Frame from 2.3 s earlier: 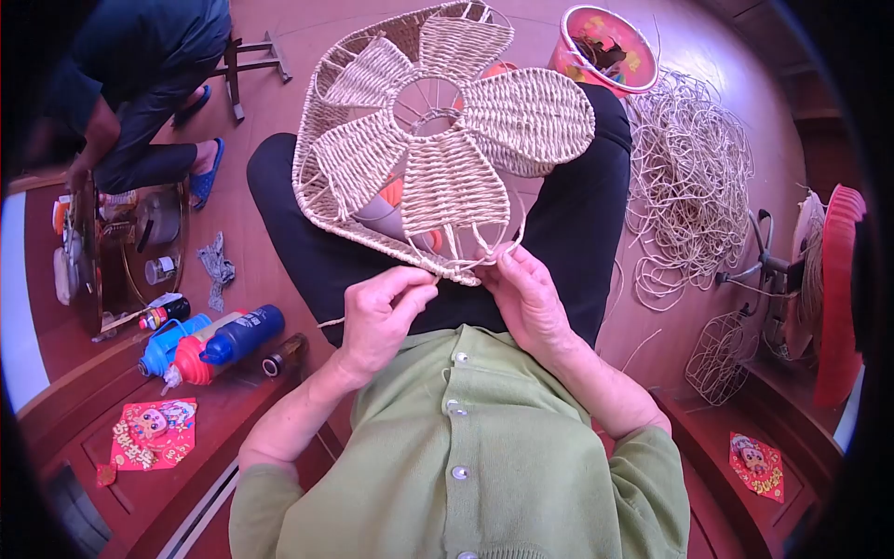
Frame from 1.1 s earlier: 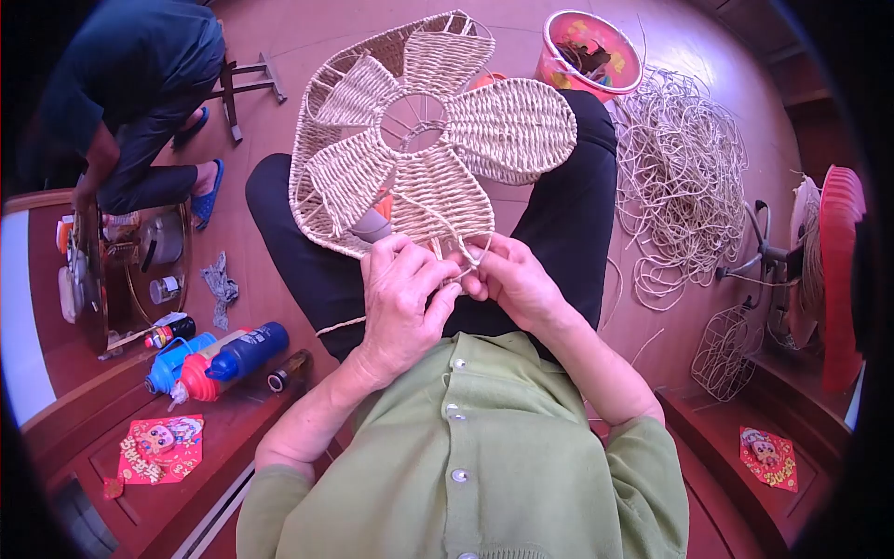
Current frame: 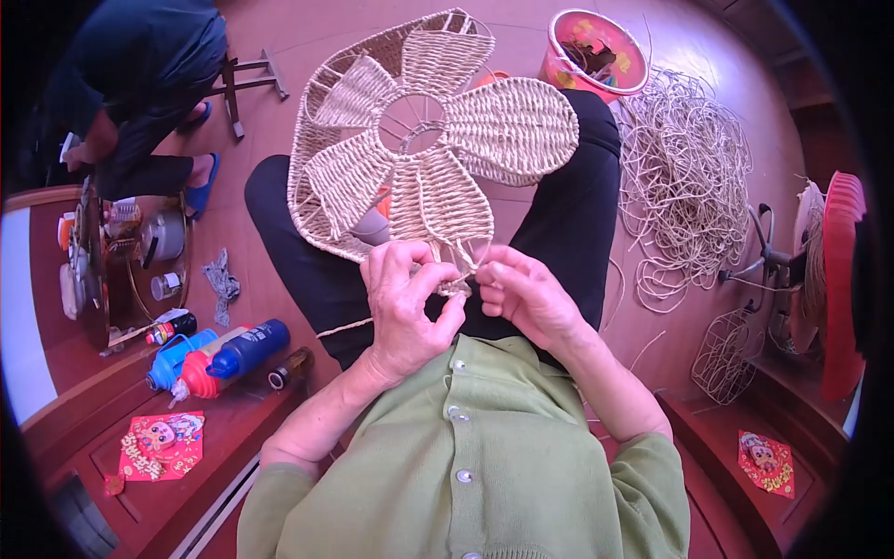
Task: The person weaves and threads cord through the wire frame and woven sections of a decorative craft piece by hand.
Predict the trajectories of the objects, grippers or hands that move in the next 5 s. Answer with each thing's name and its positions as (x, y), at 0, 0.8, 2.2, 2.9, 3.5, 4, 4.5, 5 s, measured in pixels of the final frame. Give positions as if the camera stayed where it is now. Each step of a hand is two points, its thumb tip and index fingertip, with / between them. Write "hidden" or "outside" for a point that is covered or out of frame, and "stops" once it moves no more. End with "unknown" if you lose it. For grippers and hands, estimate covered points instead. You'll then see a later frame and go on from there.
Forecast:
strand of beige twisted cord: (458, 273) (451, 256) (463, 266) (465, 292) (466, 258) (466, 290) (472, 277) (457, 277)
left hand: (453, 298)/(449, 275) (459, 281)/(450, 275) (458, 293)/(456, 269) (456, 287)/(453, 280) (471, 275)/(465, 269) (466, 290)/(460, 281) (469, 276)/(464, 267) (435, 272)/(434, 251)
right hand: (491, 258)/(468, 252) (463, 230)/(466, 216) (480, 258)/(461, 260) (479, 300)/(473, 288) (477, 249)/(483, 235) (488, 293)/(480, 285) (491, 251)/(486, 244) (471, 267)/(458, 248)

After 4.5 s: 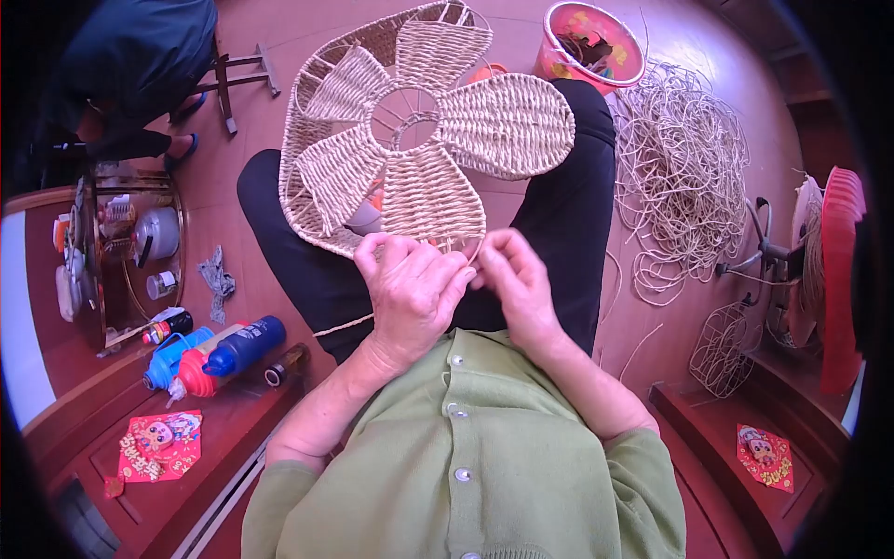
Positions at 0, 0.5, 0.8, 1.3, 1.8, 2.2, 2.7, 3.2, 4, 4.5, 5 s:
strand of beige twisted cord: (467, 271) (451, 272) (451, 266) (423, 281) (434, 273) (430, 282) (450, 275) (448, 274) (446, 267) (455, 263) (449, 269)
left hand: (464, 270)/(459, 261) (429, 266)/(428, 245) (429, 271)/(425, 249) (406, 288)/(401, 280) (415, 252)/(414, 244) (402, 294)/(390, 276) (433, 278)/(435, 262) (429, 267)/(429, 260) (423, 265)/(431, 255) (432, 275)/(446, 260) (434, 279)/(436, 265)
right hand: (486, 244)/(481, 238) (465, 261)/(452, 242) (460, 257)/(437, 234) (452, 281)/(451, 267) (435, 252)/(420, 257) (440, 274)/(429, 266) (458, 279)/(447, 271) (457, 269)/(450, 257) (448, 261)/(443, 240) (450, 261)/(434, 245) (461, 270)/(437, 245)

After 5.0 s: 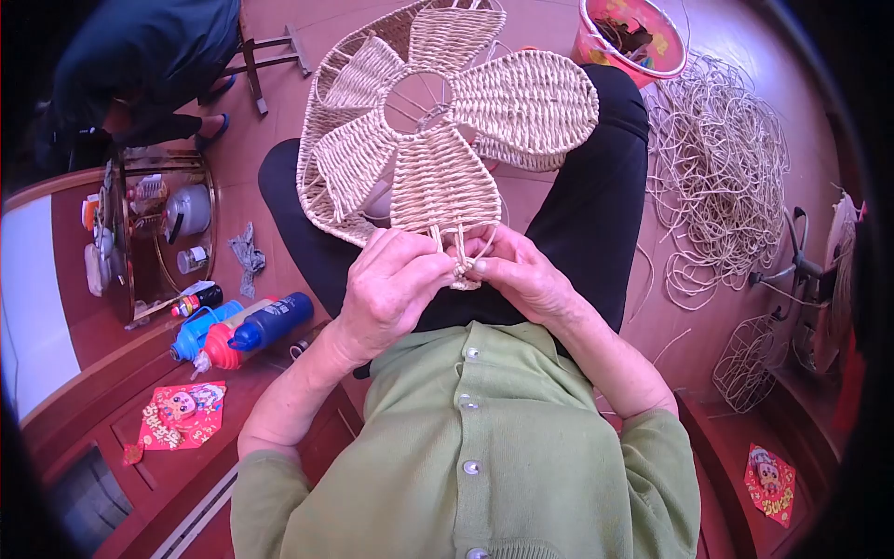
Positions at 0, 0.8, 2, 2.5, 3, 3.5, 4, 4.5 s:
strand of beige twisted cord: (461, 266) (482, 252) (373, 315) (422, 323) (435, 252) (332, 272) (433, 256) (361, 279)
left hand: (444, 275)/(445, 262) (479, 247)/(480, 239) (459, 291)/(442, 262) (417, 341)/(420, 337) (422, 235)/(419, 228) (433, 243)/(418, 224) (425, 248)/(429, 239) (496, 308)/(503, 303)
right hand: (473, 266)/(452, 238) (486, 268)/(470, 236) (482, 263)/(483, 264) (480, 266)/(471, 251) (477, 259)/(454, 260) (479, 264)/(455, 257) (490, 243)/(461, 221) (490, 270)/(472, 247)

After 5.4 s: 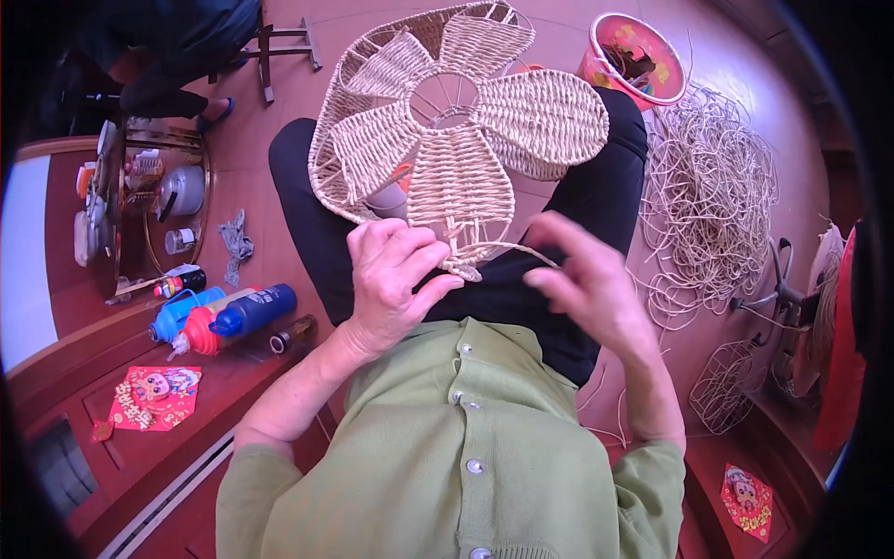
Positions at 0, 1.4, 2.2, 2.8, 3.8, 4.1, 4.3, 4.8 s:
strand of beige twisted cord: (520, 249) (572, 186) (602, 214) (602, 246) (626, 196) (620, 191) (615, 154) (626, 218)
left hand: (451, 283)/(442, 251) (484, 244)/(485, 236) (464, 238)/(469, 221) (469, 257)/(473, 238) stops
right hand: (545, 268)/(551, 226) (534, 236)/(540, 220) (490, 219)/(467, 213) (721, 276)/(704, 264) (504, 253)/(498, 268) (498, 293)/(502, 284) (507, 252)/(514, 240) (641, 244)/(647, 222)

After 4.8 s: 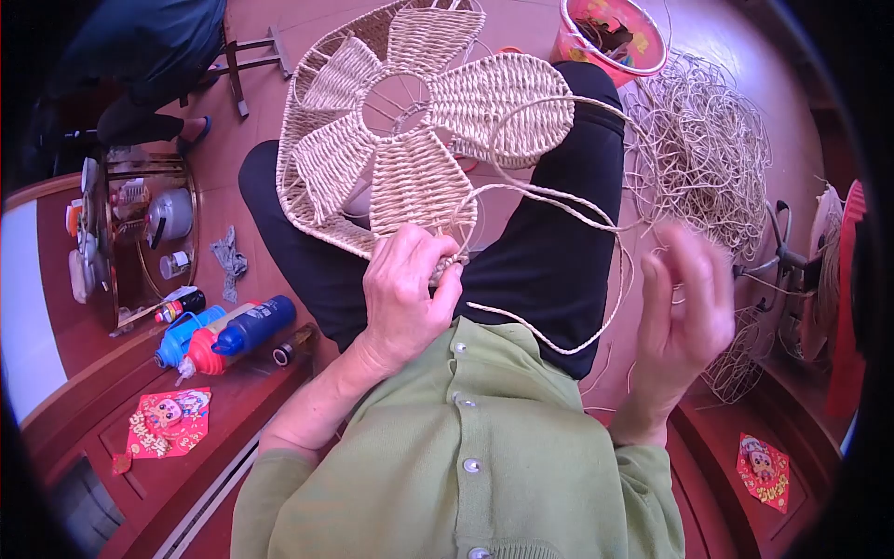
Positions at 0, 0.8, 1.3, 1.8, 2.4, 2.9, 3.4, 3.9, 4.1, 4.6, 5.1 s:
strand of beige twisted cord: (601, 217) (614, 279) (581, 262) (712, 129) (546, 157) (536, 179) (538, 197) (514, 215) (511, 214) (511, 219) (524, 238)
left hand: (447, 264)/(446, 250) (454, 252)/(448, 247) (455, 252)/(451, 250) (456, 248)/(444, 245) (457, 260)/(453, 242) (410, 253)/(405, 236) (420, 247)/(407, 230) (382, 248)/(375, 245) (382, 252)/(381, 243) (394, 242)/(381, 233) (366, 241)/(375, 178)
right hand: (619, 244)/(625, 220) (753, 334)/(746, 323) (499, 299)/(508, 248) (718, 327)/(778, 285) (481, 228)/(461, 219) (432, 245)/(421, 229) (413, 238)/(398, 221) (416, 248)/(402, 233) (413, 245)/(401, 233) (417, 247)/(407, 229) (375, 231)/(374, 199)

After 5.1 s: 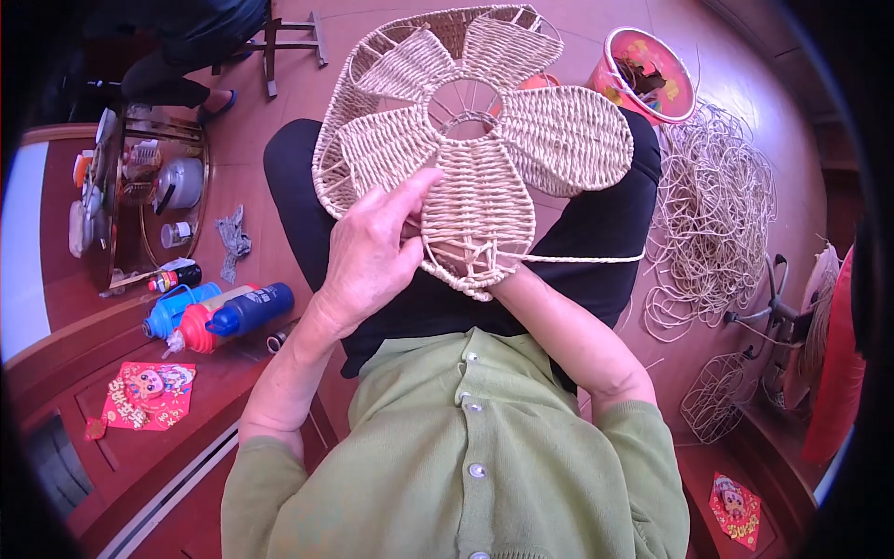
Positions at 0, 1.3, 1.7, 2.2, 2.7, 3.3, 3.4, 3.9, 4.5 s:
strand of beige twisted cord: (559, 259) (560, 245) (561, 246) (564, 248) (566, 247) (561, 247) (551, 244) (537, 249) (524, 251)
left hand: (411, 238)/(434, 178) (440, 323)/(448, 279) (436, 318)/(446, 270) (436, 283)/(449, 271) (435, 276)/(444, 266) (426, 283)/(428, 275) (399, 286)/(400, 288) (411, 290)/(401, 293) (387, 280)/(376, 292)
right hand: (412, 231)/(414, 199) (467, 270)/(462, 245) (468, 269)/(461, 254) (460, 264)/(456, 244) (457, 269)/(454, 245) (462, 267)/(453, 252) (471, 259)/(460, 252) (483, 264)/(469, 259) (479, 266)/(464, 262)

